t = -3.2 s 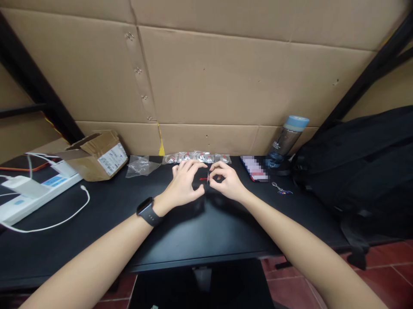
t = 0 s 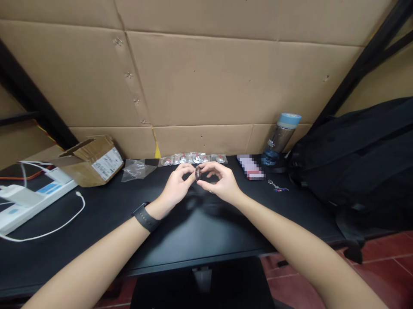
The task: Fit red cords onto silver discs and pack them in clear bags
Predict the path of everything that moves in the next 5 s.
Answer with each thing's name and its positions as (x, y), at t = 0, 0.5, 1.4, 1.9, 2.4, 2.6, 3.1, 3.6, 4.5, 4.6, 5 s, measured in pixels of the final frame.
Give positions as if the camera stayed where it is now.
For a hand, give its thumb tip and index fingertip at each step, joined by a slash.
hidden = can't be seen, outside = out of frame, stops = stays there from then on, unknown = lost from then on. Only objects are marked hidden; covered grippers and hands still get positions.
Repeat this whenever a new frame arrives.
silver disc: (213, 188) (213, 188) (213, 188) (212, 188) (214, 189) (213, 187) (213, 186) (206, 181) (201, 175) stops
silver disc: (197, 174) (198, 172) (197, 183) (196, 191) (195, 191) (195, 192) (196, 192) (199, 185) (199, 176) stops
red cord: hidden hidden hidden (214, 183) hidden hidden hidden hidden hidden hidden (206, 176)
red cord: (195, 173) (199, 173) (201, 182) (200, 184) (192, 187) (194, 188) (195, 185) (196, 182) (192, 175) hidden hidden
left hand: (199, 173)/(199, 176) (196, 174)/(197, 175) (201, 187)/(202, 181) (199, 186)/(197, 187) (194, 188)/(192, 188) (195, 188)/(195, 189) (196, 189)/(200, 192) (194, 182)/(196, 185) (197, 175)/(197, 176) stops
right hand: (199, 184)/(203, 174) (200, 179)/(202, 176) (204, 181)/(205, 183) (214, 188)/(212, 184) (219, 186)/(219, 188) (218, 184)/(218, 187) (216, 182)/(216, 185) (212, 179)/(213, 182) (204, 174)/(204, 172) (204, 175)/(202, 167) (201, 181)/(199, 169)

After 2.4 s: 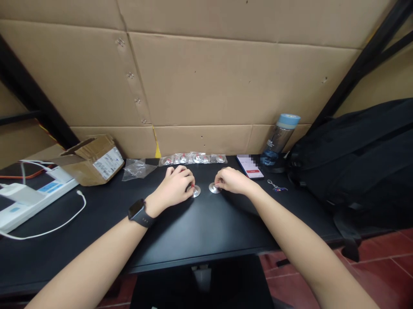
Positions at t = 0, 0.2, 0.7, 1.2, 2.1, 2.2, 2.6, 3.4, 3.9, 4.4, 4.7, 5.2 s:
silver disc: (214, 188) (213, 186) (213, 185) (206, 181) (202, 175) (201, 175) (200, 175) (218, 165) (223, 169) (220, 185) (214, 186) (208, 184)
silver disc: (196, 191) (195, 191) (197, 191) (199, 184) (199, 175) (200, 175) (199, 175) (217, 165) (221, 169) (219, 186) (212, 186) hidden
red cord: hidden hidden hidden hidden hidden hidden (206, 176) (219, 166) (226, 170) (223, 181) (217, 182) (212, 180)
red cord: (192, 186) (194, 187) (195, 184) (196, 182) (192, 174) hidden hidden hidden hidden hidden hidden hidden
clear plastic bag: (143, 170) (143, 170) (143, 170) (143, 170) (143, 170) (143, 170) (143, 170) (157, 163) (206, 178) (205, 180) (202, 180) (201, 180)
left hand: (194, 187)/(192, 187) (195, 187)/(195, 188) (196, 188)/(200, 191) (194, 181)/(196, 184) (197, 174)/(197, 176) (197, 174)/(197, 176) (198, 175)/(198, 178) (160, 166)/(159, 168) (209, 200)/(215, 190) (209, 206)/(217, 195) (208, 206)/(217, 196) (206, 204)/(216, 195)
right hand: (219, 185)/(219, 188) (218, 183)/(218, 186) (215, 181)/(216, 184) (212, 178)/(213, 181) (205, 174)/(204, 171) (204, 174)/(202, 166) (201, 180)/(199, 168) (213, 170)/(212, 160) (221, 175)/(216, 164) (221, 192)/(221, 187) (216, 193)/(216, 187) (212, 185)/(212, 177)

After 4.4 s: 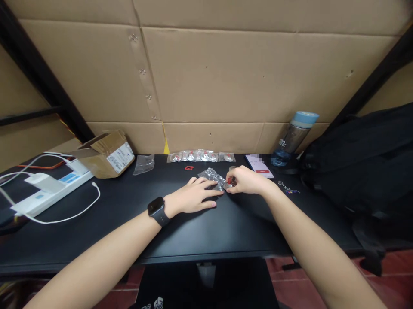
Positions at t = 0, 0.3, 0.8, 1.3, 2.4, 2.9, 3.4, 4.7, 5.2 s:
silver disc: (228, 185) (221, 184) (216, 183) hidden hidden (209, 176) (209, 174) hidden hidden
red cord: (230, 180) (224, 181) (219, 179) hidden hidden hidden (213, 174) hidden hidden
red cord: (189, 169) (189, 169) (189, 169) (189, 169) hidden hidden hidden (190, 172) (200, 175)
clear plastic bag: (213, 179) (210, 178) (209, 179) (214, 182) (210, 172) (209, 176) (209, 175) (225, 159) (225, 159)
left hand: (216, 204)/(225, 194) (216, 204)/(225, 195) (213, 202)/(223, 194) (206, 196)/(214, 193) (203, 177)/(202, 180) (205, 177)/(206, 172) (205, 176)/(204, 178) (190, 171)/(188, 173) (200, 176)/(199, 177)
right hand: (228, 191)/(229, 186) (224, 192)/(223, 186) (219, 184)/(220, 176) (218, 178)/(217, 173) (220, 176)/(221, 178) (219, 179)/(210, 172) (214, 176)/(210, 174) (233, 171)/(231, 161) (236, 175)/(233, 167)

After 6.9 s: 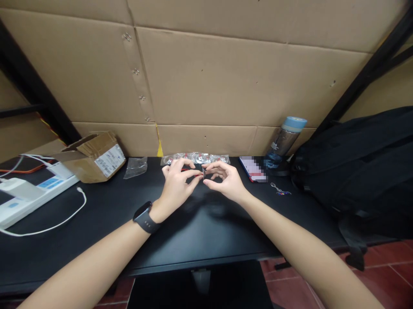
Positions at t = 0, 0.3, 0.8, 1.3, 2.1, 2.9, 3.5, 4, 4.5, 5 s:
silver disc: (203, 173) (203, 174) (202, 174) (202, 174) (204, 175) (213, 193) stops
silver disc: hidden hidden hidden hidden hidden hidden (229, 176) (229, 178) (230, 179) (216, 168)
red cord: (202, 174) hidden hidden hidden (203, 177) (215, 190) stops
red cord: hidden hidden hidden hidden hidden hidden (183, 174) (192, 176) (194, 178) (202, 177)
left hand: (200, 175)/(201, 176) (200, 175)/(201, 176) (199, 174)/(200, 176) (199, 175)/(200, 175) (199, 176)/(200, 175) (194, 179)/(196, 178) (184, 172)/(183, 174) (192, 176)/(190, 178) (196, 179)/(196, 178) (201, 177)/(202, 178)
right hand: (205, 183)/(208, 172) (205, 184)/(208, 173) (204, 183)/(207, 174) (203, 184)/(207, 176) (206, 177)/(207, 180) (215, 182)/(216, 184) (230, 180)/(228, 172) (231, 184)/(225, 175) (235, 187)/(226, 178) (215, 178)/(214, 167)

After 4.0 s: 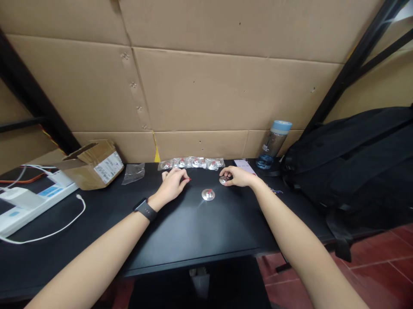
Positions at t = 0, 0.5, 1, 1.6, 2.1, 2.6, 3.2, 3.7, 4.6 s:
silver disc: (208, 195) (208, 195) (208, 195) (208, 195) (208, 195) (208, 195) (208, 195) (206, 195) (202, 180)
silver disc: (224, 179) (225, 181) (209, 171) (198, 177) (196, 177) (198, 178) (194, 187) (192, 190) (195, 183)
red cord: (210, 192) (210, 192) (210, 192) hidden hidden hidden hidden (207, 190) (207, 177)
red cord: (188, 179) (190, 181) (197, 180) (196, 177) (197, 179) (194, 180) (198, 184) (191, 185) (192, 181)
left hand: (188, 180)/(186, 181) (192, 182)/(192, 181) (196, 180)/(197, 180) (198, 178)/(197, 179) (194, 178)/(195, 179) (194, 178)/(196, 179) (199, 187)/(199, 186) (192, 186)/(192, 188) (193, 179)/(192, 184)
right hand: (225, 185)/(220, 177) (230, 188)/(221, 180) (209, 180)/(208, 170) (199, 188)/(201, 175) (197, 185)/(200, 179) (201, 182)/(201, 183) (204, 184)/(203, 185) (209, 194)/(206, 195) (207, 179)/(207, 181)

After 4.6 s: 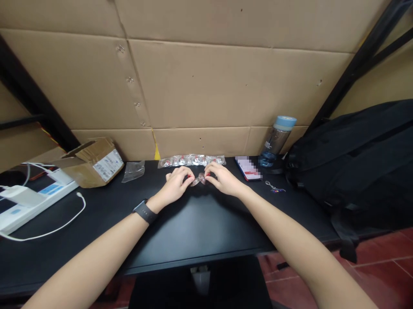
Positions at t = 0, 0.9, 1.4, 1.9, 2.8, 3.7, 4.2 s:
silver disc: (202, 179) (197, 178) (197, 180) (205, 176) (208, 181) (208, 185) (203, 187)
silver disc: (196, 181) (196, 178) (196, 180) (204, 176) (206, 181) (207, 186) (202, 188)
clear plastic bag: (134, 171) (134, 171) (134, 171) (152, 175) (188, 183) (196, 182) (194, 183)
right hand: (208, 177)/(207, 179) (201, 178)/(194, 176) (197, 189)/(191, 177) (204, 184)/(200, 173) (207, 188)/(207, 180) (210, 193)/(209, 186) (208, 191)/(208, 186)

